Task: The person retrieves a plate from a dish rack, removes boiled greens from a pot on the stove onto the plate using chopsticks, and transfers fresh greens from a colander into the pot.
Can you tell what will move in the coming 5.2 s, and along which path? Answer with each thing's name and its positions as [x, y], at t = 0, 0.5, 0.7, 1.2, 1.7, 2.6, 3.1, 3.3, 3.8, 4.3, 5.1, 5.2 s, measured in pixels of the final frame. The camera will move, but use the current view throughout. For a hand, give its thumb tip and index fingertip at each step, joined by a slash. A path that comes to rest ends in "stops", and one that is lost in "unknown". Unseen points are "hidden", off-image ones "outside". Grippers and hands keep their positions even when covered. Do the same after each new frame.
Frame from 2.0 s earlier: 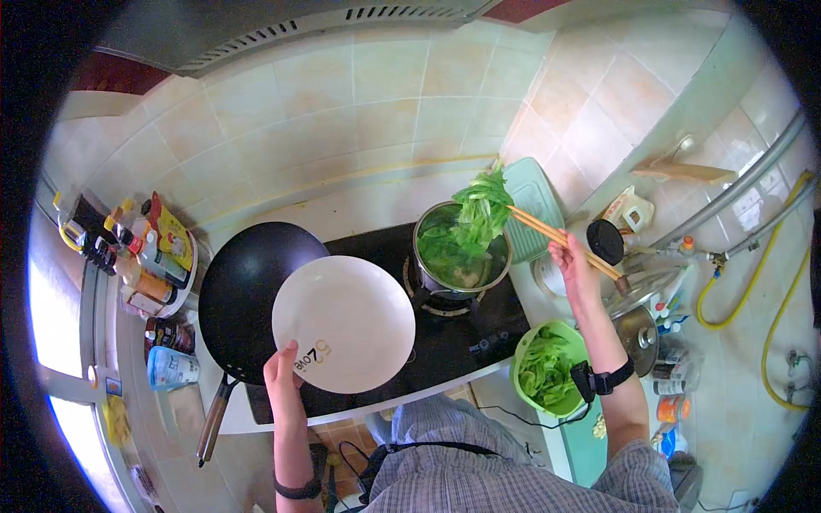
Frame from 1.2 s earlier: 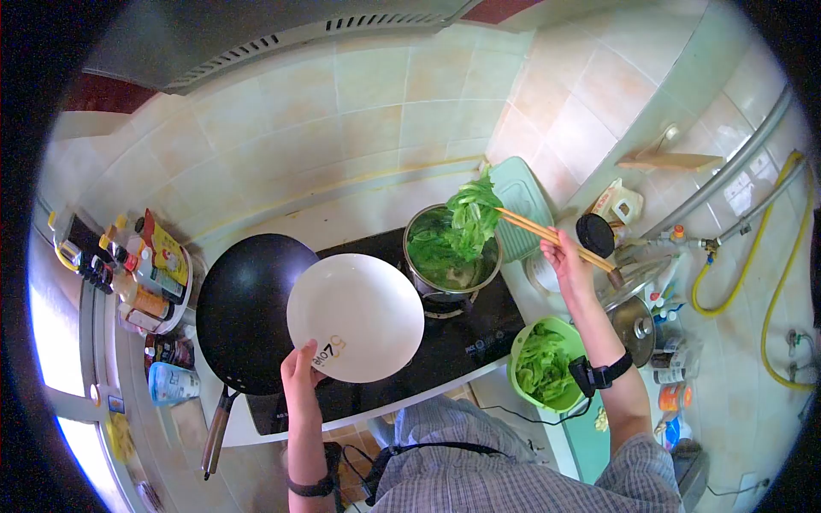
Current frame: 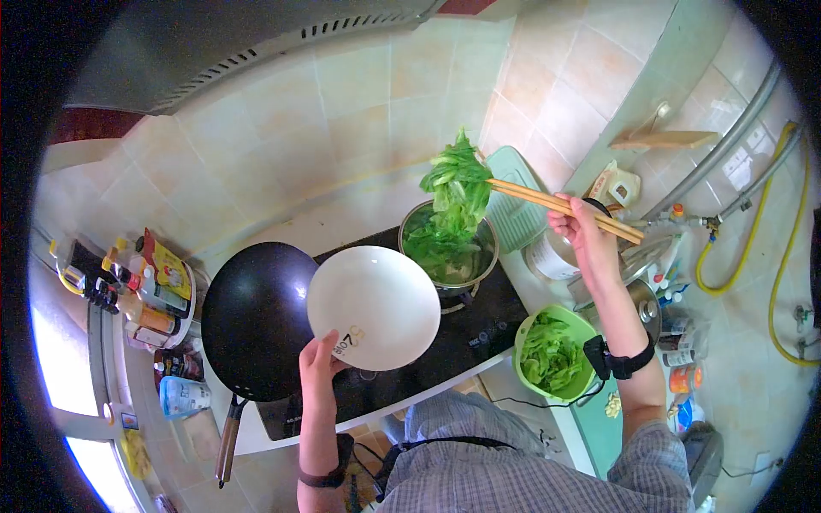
white plate with lettering: [373, 308] [395, 295] [390, 303] [383, 312] [399, 322] [401, 324] [395, 321] [391, 316] [391, 314] [360, 323] [331, 329] [329, 327]
pair of long wooden chopsticks: [564, 208] [480, 321] [491, 294] [489, 339] [483, 359] [495, 258] [503, 297] [492, 275] [487, 303] [510, 267] [471, 242] [471, 238]
bunch of boiled greens: [458, 187] [381, 283] [379, 293] [367, 312] [384, 319] [395, 317] [398, 303] [392, 300] [382, 298] [354, 315] [324, 324] [323, 322]
left hand: [331, 331]/[345, 332] [353, 332]/[366, 323] [345, 339]/[358, 331] [340, 347]/[351, 337] [352, 346]/[364, 343] [347, 344]/[363, 343] [347, 346]/[362, 345] [346, 344]/[360, 342] [341, 341]/[358, 338] [310, 355]/[323, 351] [279, 363]/[288, 346] [279, 363]/[288, 347]
right hand: [577, 201]/[557, 197] [464, 339]/[448, 320] [503, 294]/[484, 291] [493, 350]/[481, 336] [487, 376]/[471, 360] [514, 238]/[499, 250] [501, 299]/[494, 286] [513, 267]/[498, 270] [509, 290]/[493, 287] [529, 265]/[513, 264] [461, 248]/[462, 243] [458, 249]/[457, 243]

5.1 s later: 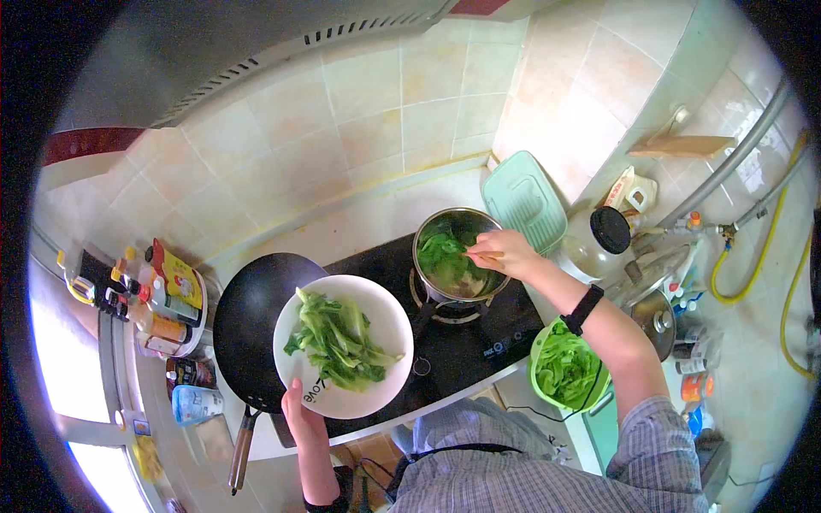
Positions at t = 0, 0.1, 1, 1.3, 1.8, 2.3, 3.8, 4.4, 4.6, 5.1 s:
white plate with lettering: [344, 346] [343, 345] [347, 341] [347, 342] [352, 339] [357, 337] [350, 330] [357, 328] [360, 328] [365, 328]
pair of long wooden chopsticks: [488, 255] [487, 251] [507, 257] [492, 272] [510, 264] [505, 254] [552, 240] [557, 242] [570, 221] [568, 222]
bunch of boiled greens: [337, 341] [336, 339] [340, 335] [341, 335] [346, 332] [352, 331] [345, 324] [353, 322] [355, 323] [360, 321]
bunch of boiled greens: hidden hidden hidden hidden hidden [445, 259] [472, 239] [479, 242] [482, 212] [477, 215]
left hand: [292, 382]/[301, 363] [292, 381]/[301, 363] [300, 375]/[311, 363] [300, 376]/[312, 364] [306, 371]/[317, 362] [310, 368]/[323, 365] [304, 363]/[315, 354] [308, 359]/[318, 349] [311, 358]/[322, 350] [319, 358]/[328, 354]
right hand: [477, 261]/[478, 256] [474, 263]/[473, 256] [500, 256]/[499, 255] [489, 270]/[489, 266] [511, 261]/[507, 262] [504, 247]/[498, 252] [565, 231]/[551, 232] [572, 235]/[558, 234] [588, 216]/[573, 216] [587, 216]/[571, 218]

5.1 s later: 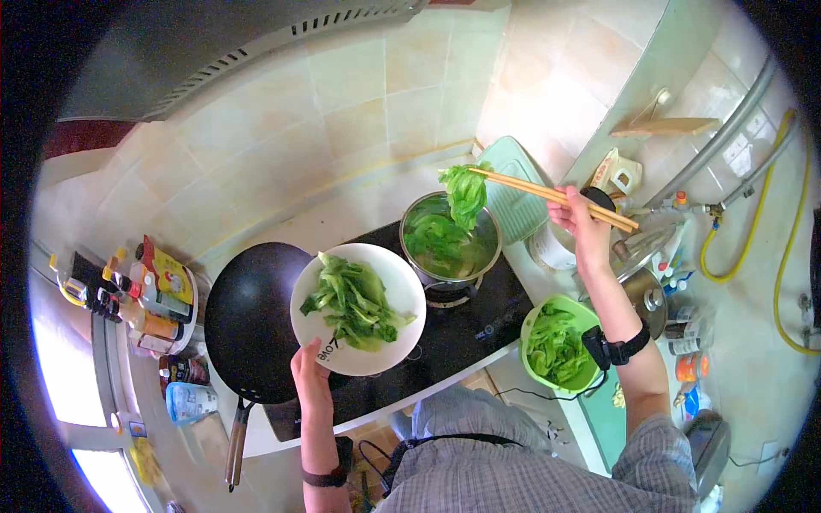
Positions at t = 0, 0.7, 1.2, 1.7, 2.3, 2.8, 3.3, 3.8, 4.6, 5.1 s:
white plate with lettering: [358, 309] [360, 308] [358, 309] [359, 310] [358, 310] [359, 310] [360, 310] [363, 309] [399, 316] [397, 329]
pair of long wooden chopsticks: [554, 196] [554, 192] [557, 192] [559, 190] [560, 191] [557, 194] [552, 196] [555, 192] [471, 266] [520, 323]
bunch of boiled greens: [353, 301] [355, 302] [352, 303] [353, 302] [352, 304] [354, 304] [355, 304] [359, 302] [403, 329] [396, 342]
bunch of boiled greens: [466, 192] [467, 188] [471, 192] [473, 192] [472, 193] [470, 197] [466, 203] [463, 197] [370, 305] [370, 325]
left hand: [313, 341]/[322, 337] [315, 339]/[326, 335] [314, 341]/[326, 336] [315, 341]/[326, 337] [316, 341]/[328, 335] [317, 341]/[329, 337] [319, 342]/[329, 337] [321, 342]/[331, 335] [332, 335]/[350, 326] [327, 348]/[349, 339]
right hand: [573, 189]/[557, 193] [577, 186]/[561, 188] [577, 186]/[562, 187] [579, 184]/[564, 185] [580, 185]/[565, 185] [578, 187]/[563, 189] [572, 190]/[557, 192] [579, 185]/[563, 187] [491, 240]/[467, 251] [524, 326]/[519, 314]

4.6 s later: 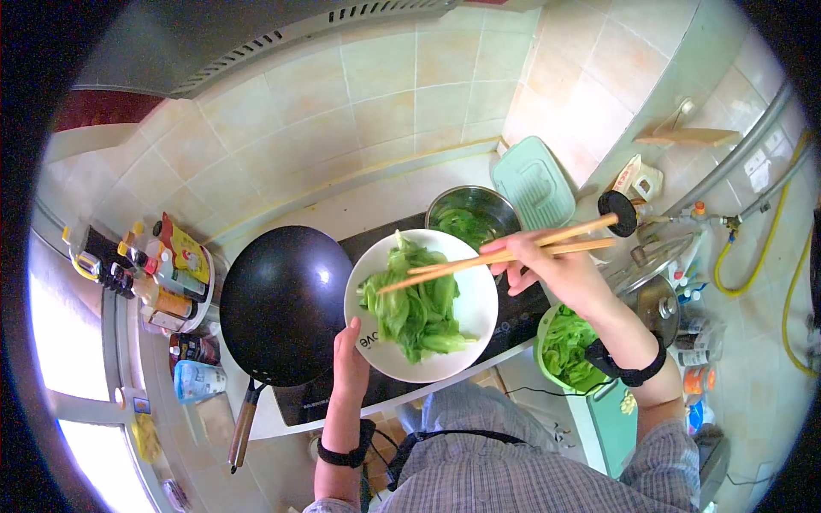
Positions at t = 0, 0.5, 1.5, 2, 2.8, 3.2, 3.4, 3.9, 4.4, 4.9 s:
white plate with lettering: [421, 305] [418, 318] [414, 313] [412, 300] [412, 292] [411, 292] [410, 296] [419, 302] [415, 289] [412, 291]
pair of long wooden chopsticks: [500, 256] [545, 316] [513, 337] [519, 309] [498, 363] [503, 357] [522, 312] [541, 266] [525, 311] [551, 281]
bunch of boiled greens: [398, 290] [391, 312] hidden hidden hidden hidden hidden hidden hidden hidden
left hand: [352, 320]/[370, 313] [346, 333]/[369, 325] [349, 325]/[370, 328] [354, 315]/[374, 328] [350, 308]/[375, 318] [351, 311]/[374, 321] [346, 313]/[367, 334] [354, 314]/[377, 321] [349, 307]/[375, 308] [344, 307]/[371, 305]
right hand: [521, 232]/[496, 242] [549, 319]/[545, 307] [523, 349]/[512, 333] [535, 311]/[523, 300] [503, 388]/[486, 362] [505, 367]/[494, 353] [538, 313]/[529, 301] [585, 257]/[558, 257] [550, 315]/[534, 304] [572, 282]/[553, 271]

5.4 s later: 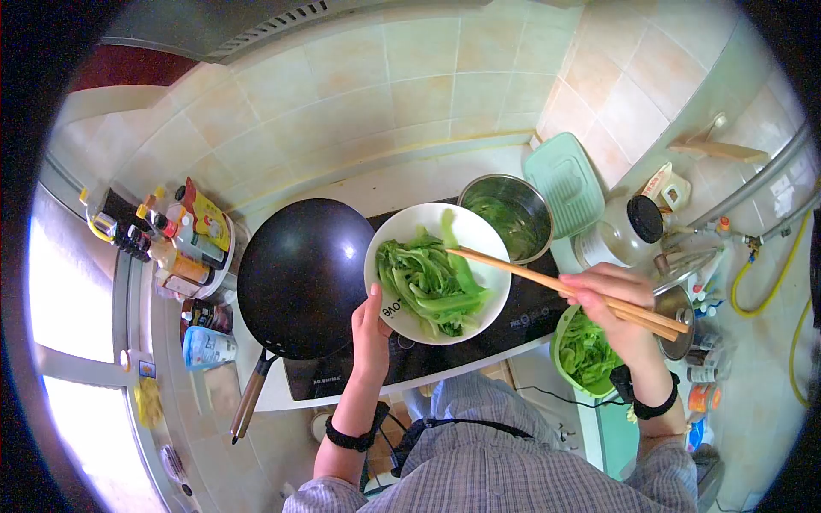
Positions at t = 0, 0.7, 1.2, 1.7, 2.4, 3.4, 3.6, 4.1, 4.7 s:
white plate with lettering: [437, 273] [434, 269] [442, 273] [439, 273] [458, 255] [480, 212] [482, 208] [485, 209] [414, 245]
pair of long wooden chopsticks: [567, 289] [525, 323] [554, 261] [561, 280] [528, 291] [520, 276] [521, 274] [522, 274] [573, 237]
left hand: [372, 285]/[395, 296] [374, 286]/[396, 293] [379, 284]/[402, 296] [373, 283]/[397, 292] [402, 260]/[419, 273] [449, 194]/[447, 217] [453, 189]/[450, 208] [456, 192]/[449, 213] [355, 263]/[364, 255]
right hand: [570, 299]/[566, 282] [532, 339]/[524, 322] [594, 255]/[569, 253] [586, 283]/[566, 269] [547, 291]/[525, 284] [524, 279]/[513, 265] [526, 276]/[515, 263] [528, 275]/[516, 262] [568, 242]/[565, 237]

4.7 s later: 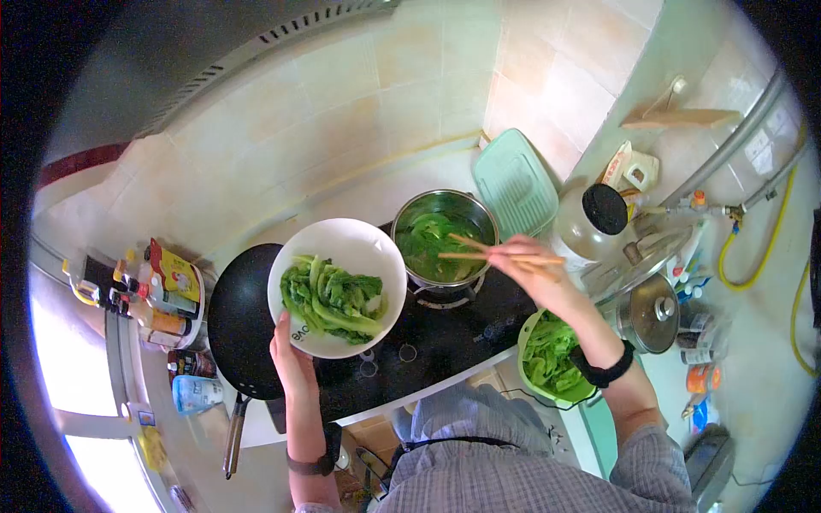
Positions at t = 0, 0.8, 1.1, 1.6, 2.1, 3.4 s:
white plate with lettering: [337, 287] [323, 314] [317, 310] [324, 300] [336, 301] [341, 310]
pair of long wooden chopsticks: [503, 254] [463, 241] [483, 232] [526, 210] [550, 185] [529, 235]
bunch of boiled greens: hidden [418, 237] [418, 238] [441, 213] [440, 183] [437, 238]
left hand: [282, 315]/[294, 304] [269, 345]/[287, 336] [272, 342]/[292, 334] [289, 330]/[308, 327] [298, 326]/[317, 325] [303, 334]/[322, 336]
right hand: [497, 260]/[495, 255] [451, 246]/[455, 241] [480, 232]/[480, 227] [529, 205]/[526, 202] [561, 180]/[554, 176] [532, 230]/[526, 224]

